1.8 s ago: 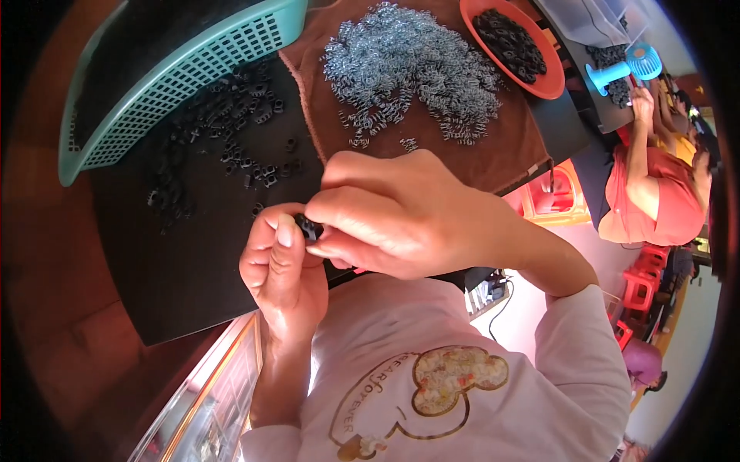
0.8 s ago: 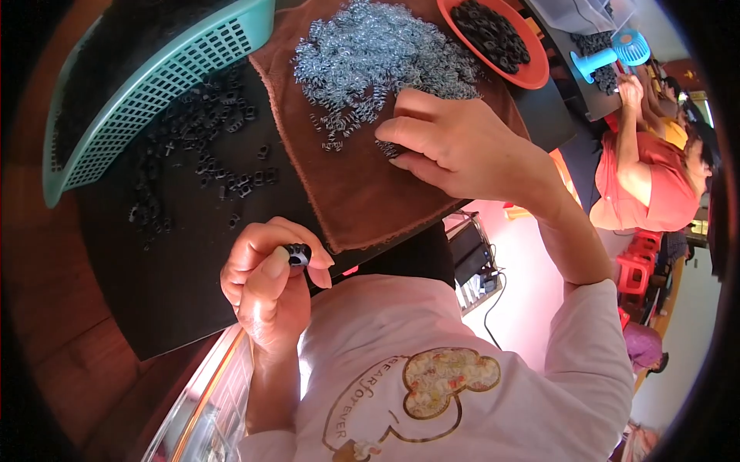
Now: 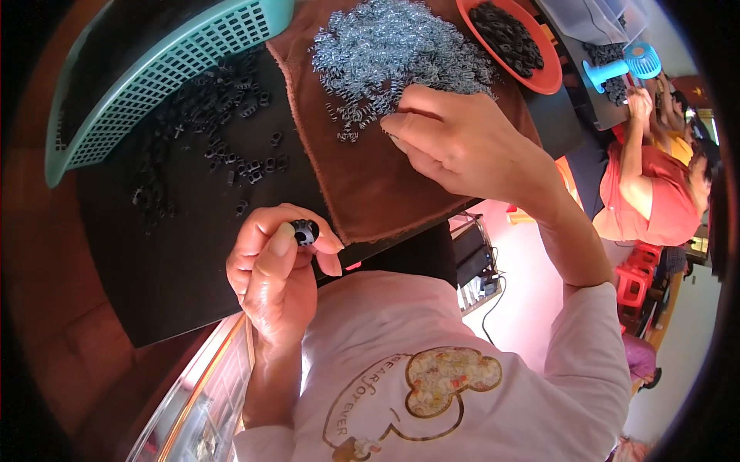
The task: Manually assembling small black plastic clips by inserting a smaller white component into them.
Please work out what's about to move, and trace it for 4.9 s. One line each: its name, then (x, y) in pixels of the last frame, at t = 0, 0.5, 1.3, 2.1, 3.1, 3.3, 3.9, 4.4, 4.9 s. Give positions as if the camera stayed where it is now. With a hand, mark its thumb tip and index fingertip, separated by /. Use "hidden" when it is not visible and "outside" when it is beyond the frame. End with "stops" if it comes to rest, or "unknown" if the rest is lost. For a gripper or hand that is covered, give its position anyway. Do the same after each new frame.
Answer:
small metal spring: (379, 165) (312, 224) (305, 229) hidden hidden hidden hidden hidden hidden
small black plastic insert: hidden hidden hidden hidden hidden hidden hidden (316, 187) (309, 215)
left hand: (280, 235)/(310, 226) (267, 228)/(301, 216) (277, 234)/(311, 215) (274, 242)/(303, 230) (284, 246)/(318, 239) (287, 242)/(317, 239) (282, 241)/(310, 234) (267, 238)/(298, 221) (272, 236)/(302, 216)
right hand: (413, 144)/(401, 132) (349, 210)/(344, 219) (333, 221)/(338, 220) (313, 235)/(312, 229) (292, 128)/(297, 123) (289, 134)/(296, 127) (283, 136)/(282, 127) (330, 197)/(323, 182) (329, 211)/(329, 210)

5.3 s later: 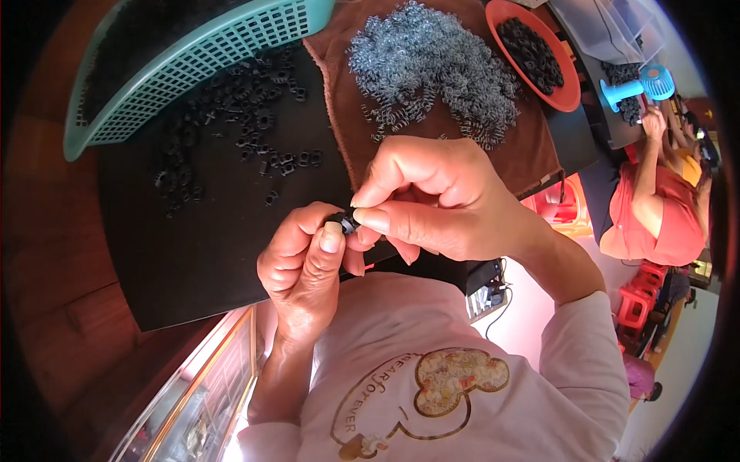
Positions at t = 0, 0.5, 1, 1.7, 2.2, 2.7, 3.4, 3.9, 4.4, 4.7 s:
black plastic clip housing: (342, 223) (345, 222) (353, 220) (357, 218) (361, 221) hidden hidden hidden hidden hidden
black plastic clip housing: hidden hidden hidden hidden hidden hidden hidden hidden (292, 129) (305, 139)
left hand: (328, 232)/(348, 220) (334, 232)/(351, 223) (339, 226)/(361, 218) (338, 231)/(351, 210) (341, 232)/(357, 215) (339, 233)/(372, 224) (371, 237)/(385, 239) (363, 234)/(385, 245) (355, 228)/(379, 234) (322, 216)/(358, 215)
right hand: (369, 220)/(368, 216) (372, 220)/(379, 217) (371, 216)/(369, 207) (369, 229)/(370, 186) (371, 227)/(374, 195) (542, 71)/(550, 50) (322, 120)/(320, 112) (311, 121)/(309, 113) (309, 121)/(317, 113) (315, 150)/(320, 137)

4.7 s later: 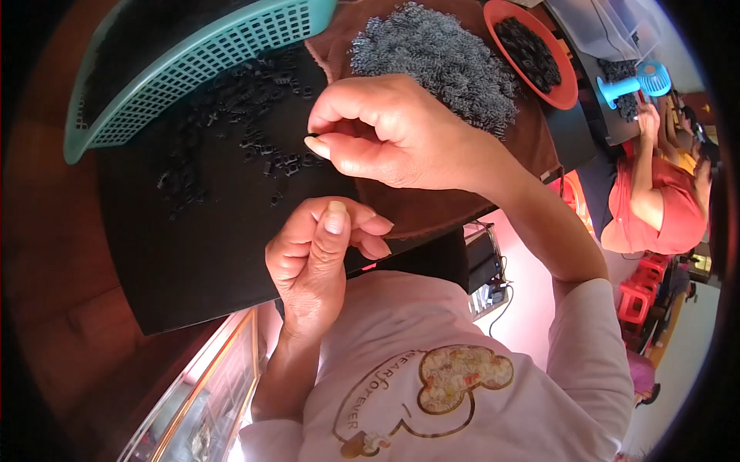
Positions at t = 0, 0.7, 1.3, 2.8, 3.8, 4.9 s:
black plastic clip housing: (312, 137) (348, 220) (360, 220) (352, 224) (362, 227) (356, 225)
left hand: (331, 214)/(365, 213) (340, 230)/(356, 225) (355, 228)/(366, 226) (332, 227)/(359, 220) (342, 226)/(368, 230) (338, 228)/(363, 224)
right hand: (322, 149)/(327, 136) (469, 135)/(467, 127) (454, 144)/(462, 135) (381, 230)/(359, 214) (317, 96)/(330, 86) (325, 127)/(328, 117)

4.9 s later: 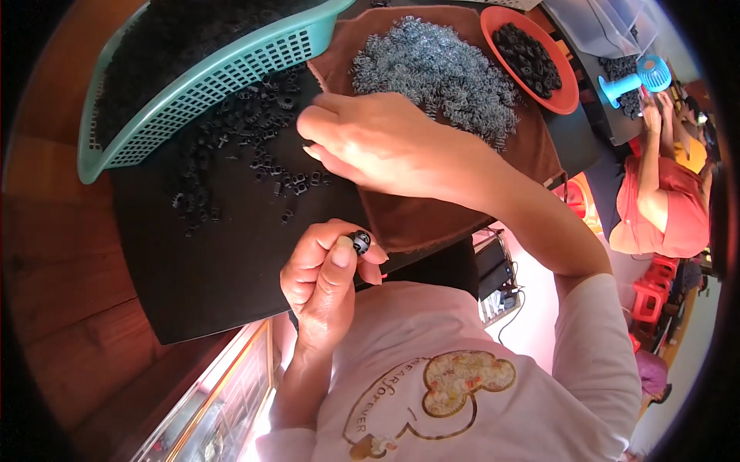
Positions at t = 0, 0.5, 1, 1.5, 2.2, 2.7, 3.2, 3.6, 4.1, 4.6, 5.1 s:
black plastic clip housing: (358, 241) (356, 236) (363, 236) (362, 235) (369, 242) (374, 244) (376, 242) (378, 238) (373, 227) (377, 241) (384, 252)
small black plastic insert: (308, 143) (380, 222) (379, 224) (380, 231) (381, 234) (387, 235) (384, 234) hidden hidden hidden hidden
left hand: (342, 245)/(365, 241) (338, 242)/(359, 232) (343, 240)/(363, 230) (341, 240)/(363, 232) (353, 246)/(371, 237) (357, 245)/(375, 239) (359, 244)/(370, 239) (367, 242)/(375, 238) (367, 237)/(378, 232) (365, 245)/(381, 234) (370, 250)/(376, 240)
right hand: (328, 148)/(330, 138) (401, 216)/(398, 205) (397, 220)/(389, 220) (399, 225)/(392, 224) (400, 232)/(398, 234) (400, 232)/(399, 232) (400, 240)/(406, 237) (395, 237)/(401, 235) (388, 224)/(384, 219) (382, 265)/(397, 226) (386, 259)/(412, 242)

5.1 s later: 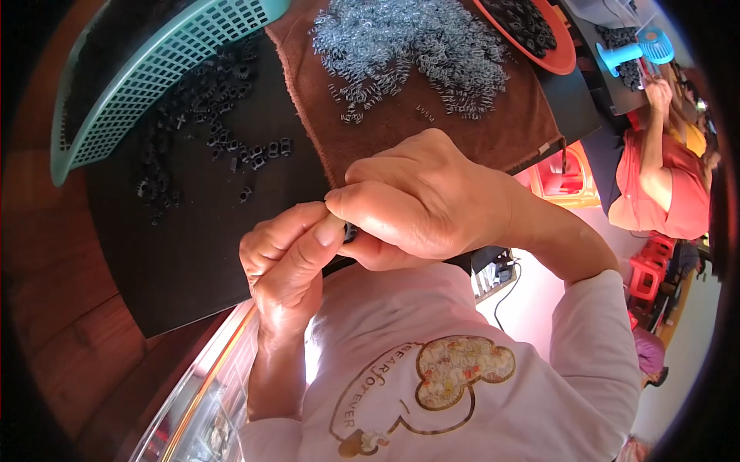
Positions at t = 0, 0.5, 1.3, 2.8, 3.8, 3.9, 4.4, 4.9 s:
black plastic clip housing: hidden hidden hidden hidden (204, 188) (209, 181) (257, 198) (314, 217)
left hand: (330, 229)/(339, 217) (314, 224)/(349, 220) (364, 237)/(367, 247) (380, 244)/(373, 254) (373, 238)/(375, 241) (367, 234)/(370, 239) (266, 242)/(289, 198) (299, 236)/(320, 215)
right hand: (353, 237)/(379, 218) (533, 29)/(539, 2) (299, 141)/(280, 119) (236, 148)/(222, 145) (220, 193)/(195, 190) (228, 184)/(199, 181) (306, 224)/(285, 214) (423, 127)/(416, 112)

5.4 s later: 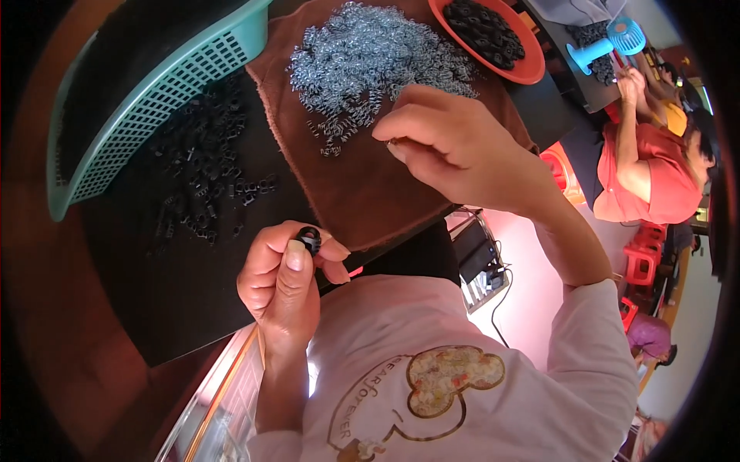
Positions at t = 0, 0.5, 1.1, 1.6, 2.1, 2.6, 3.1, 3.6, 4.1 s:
black plastic clip housing: (308, 240) (302, 244) (308, 244) (308, 268) (313, 271) (308, 268) (288, 261) (299, 256) (322, 245)
left hand: (295, 251)/(313, 237) (278, 255)/(308, 229) (285, 250)/(314, 236) (288, 269)/(312, 266) (295, 272)/(314, 270) (290, 269)/(310, 266) (259, 265)/(291, 257) (270, 259)/(306, 249) (298, 250)/(323, 239)
right hand: (402, 152)/(393, 141) (309, 229)/(315, 227) (321, 261)/(299, 236) (263, 195)/(257, 191) (259, 175)/(250, 171) (250, 176)/(250, 166) (330, 227)/(320, 216) (349, 227)/(344, 221) (349, 238)/(352, 232)

